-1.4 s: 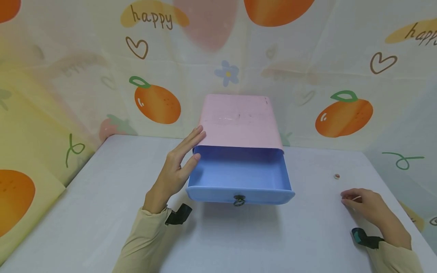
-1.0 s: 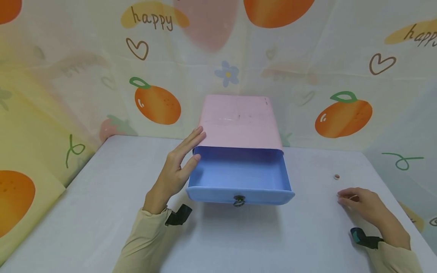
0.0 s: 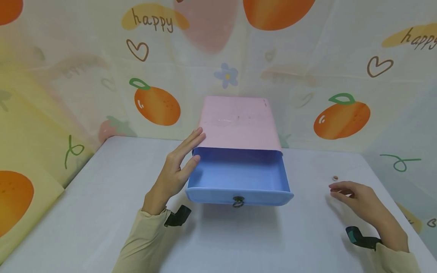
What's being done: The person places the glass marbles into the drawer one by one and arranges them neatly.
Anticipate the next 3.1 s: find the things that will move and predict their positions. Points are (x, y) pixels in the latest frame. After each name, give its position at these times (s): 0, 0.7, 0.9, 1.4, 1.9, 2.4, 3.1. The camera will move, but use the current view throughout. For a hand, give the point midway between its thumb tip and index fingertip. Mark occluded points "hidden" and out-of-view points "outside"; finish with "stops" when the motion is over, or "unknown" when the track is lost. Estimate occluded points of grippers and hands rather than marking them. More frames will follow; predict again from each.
small amber glass marble: (332, 190) (328, 186) (328, 185) (324, 184) (316, 185) (306, 176) (286, 171)
right hand: (325, 192) (321, 187) (321, 186) (316, 184) (308, 187) (299, 180) (280, 176)

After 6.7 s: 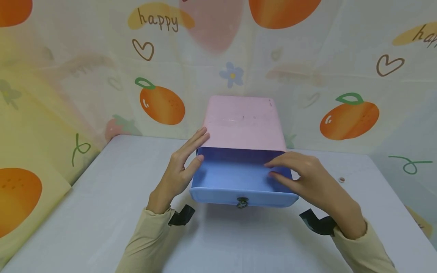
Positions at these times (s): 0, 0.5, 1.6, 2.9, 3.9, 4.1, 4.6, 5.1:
right hand: (266, 173) (271, 173) (299, 171) (315, 164) (319, 171) (320, 173) (322, 177) (323, 180)

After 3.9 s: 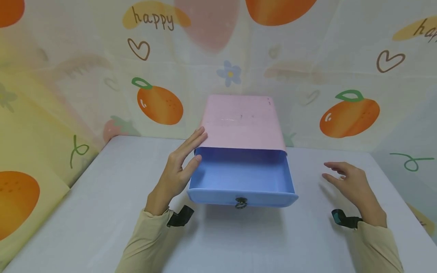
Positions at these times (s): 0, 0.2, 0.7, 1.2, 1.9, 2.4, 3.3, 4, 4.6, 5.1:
glass marble with red-brown swirl: (343, 177) (343, 177) hidden hidden hidden (343, 181) (338, 180) (335, 176) (332, 171) (329, 168)
right hand: (319, 170) (320, 172) (322, 176) (323, 179) (331, 178) (335, 181) (330, 181) (327, 177) (323, 171) (321, 169)

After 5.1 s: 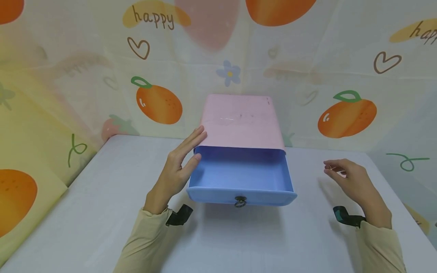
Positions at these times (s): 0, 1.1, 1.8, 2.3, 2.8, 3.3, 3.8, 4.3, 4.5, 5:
glass marble with red-brown swirl: (327, 167) (319, 161) (311, 162) (307, 163) (297, 165) (287, 167) (275, 164) (263, 164) (261, 164) (257, 165)
right hand: (319, 168) (311, 162) (305, 163) (301, 166) (290, 168) (281, 171) (268, 168) (259, 168) (257, 168) (252, 169)

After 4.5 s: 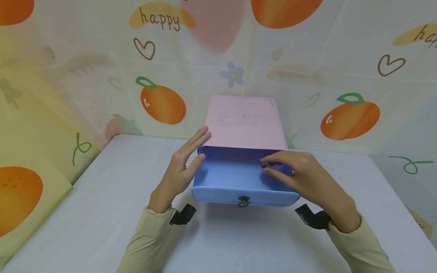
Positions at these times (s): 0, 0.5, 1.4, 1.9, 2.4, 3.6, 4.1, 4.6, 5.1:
glass marble with red-brown swirl: (264, 165) (261, 166) (248, 183) hidden hidden hidden hidden hidden hidden
right hand: (261, 169) (255, 169) (254, 171) (259, 167) (269, 176) (265, 210) (254, 213) (245, 212) (240, 212)

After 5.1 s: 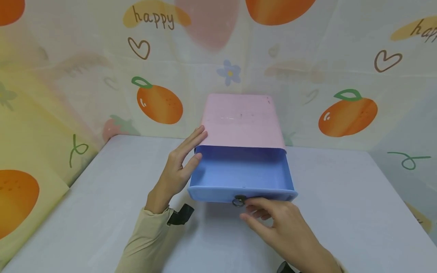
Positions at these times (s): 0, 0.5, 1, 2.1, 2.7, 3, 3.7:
blue plastic drawer with ring pull: (242, 179) (242, 178) (242, 173) (242, 161) (241, 156) (242, 154) (241, 152)
right hand: (237, 212) (238, 209) (239, 202) (241, 185) (240, 176) (240, 173) (240, 168)

